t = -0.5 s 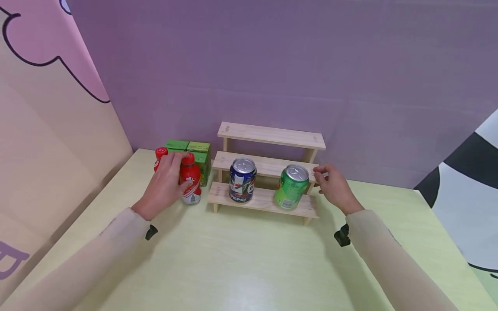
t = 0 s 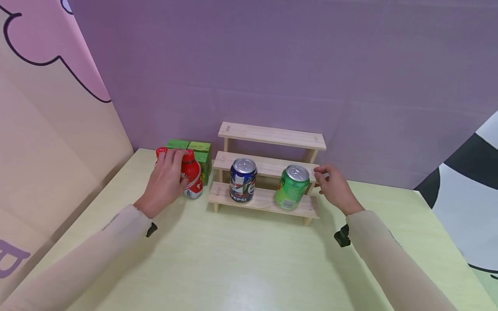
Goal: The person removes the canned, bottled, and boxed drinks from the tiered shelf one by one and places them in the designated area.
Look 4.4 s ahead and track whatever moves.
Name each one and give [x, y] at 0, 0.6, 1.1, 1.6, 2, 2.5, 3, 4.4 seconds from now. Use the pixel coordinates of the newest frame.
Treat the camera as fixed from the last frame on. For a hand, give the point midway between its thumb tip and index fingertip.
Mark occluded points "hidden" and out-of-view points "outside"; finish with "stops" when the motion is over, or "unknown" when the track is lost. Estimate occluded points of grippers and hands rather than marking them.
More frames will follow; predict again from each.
blue Pepsi can: [243, 181] [243, 181] [244, 180] [240, 181] [210, 189] [174, 200] [163, 197] [156, 192]
left hand: [199, 167] [241, 174] [256, 177] [252, 179] [223, 186] [187, 196] [177, 192] [227, 180]

